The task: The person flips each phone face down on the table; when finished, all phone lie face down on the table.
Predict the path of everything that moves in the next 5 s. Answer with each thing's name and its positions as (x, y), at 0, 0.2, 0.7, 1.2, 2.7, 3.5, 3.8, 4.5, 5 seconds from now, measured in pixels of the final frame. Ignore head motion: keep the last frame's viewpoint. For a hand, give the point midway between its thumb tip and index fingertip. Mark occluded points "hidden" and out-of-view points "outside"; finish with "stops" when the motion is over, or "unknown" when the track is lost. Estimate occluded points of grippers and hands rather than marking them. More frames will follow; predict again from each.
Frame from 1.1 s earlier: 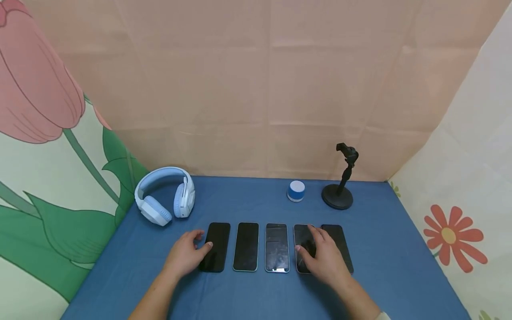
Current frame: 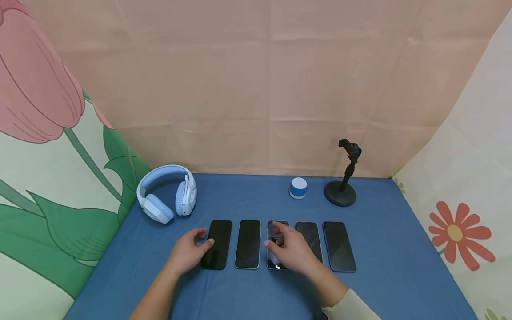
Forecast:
right hand: (265, 233) (259, 233) (248, 235) (242, 236) (222, 243) (221, 245) (221, 245) (219, 244) (220, 238)

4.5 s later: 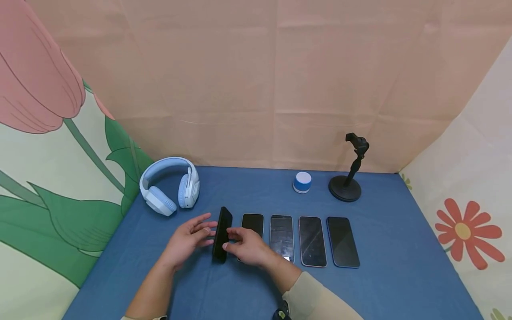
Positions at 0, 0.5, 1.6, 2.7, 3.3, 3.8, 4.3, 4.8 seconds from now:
black phone: (222, 235) (226, 235) (232, 236) (229, 236) (221, 238) stops
left hand: (207, 221) (214, 222) (222, 228) (212, 229) (205, 228) stops
right hand: (221, 238) (223, 232) (232, 232) (232, 235) (228, 238) (226, 241) stops

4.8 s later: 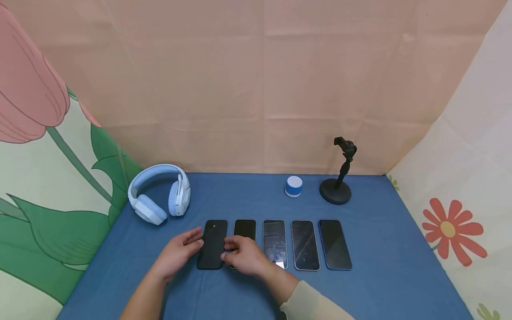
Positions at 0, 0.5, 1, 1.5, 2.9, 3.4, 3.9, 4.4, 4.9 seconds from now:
left hand: (199, 234) (202, 231) (209, 231) (217, 233) (227, 235) (222, 232) (224, 228) (229, 228) (236, 228)
right hand: (219, 249) (227, 244) (236, 240) (244, 237) (251, 239) (249, 239) (247, 238) (245, 235) (247, 232)

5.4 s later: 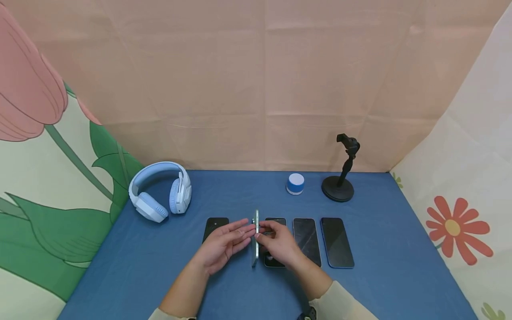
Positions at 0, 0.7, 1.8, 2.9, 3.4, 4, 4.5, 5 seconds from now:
mint green phone: (255, 238) (258, 238) (258, 239) (246, 239) (243, 240) stops
left hand: (242, 225) (241, 227) (239, 228) (226, 227) (223, 226) (224, 228) (224, 228) (234, 230)
right hand: (252, 229) (259, 230) (263, 233) (253, 237) (250, 240) (248, 242) (250, 242) (258, 241)

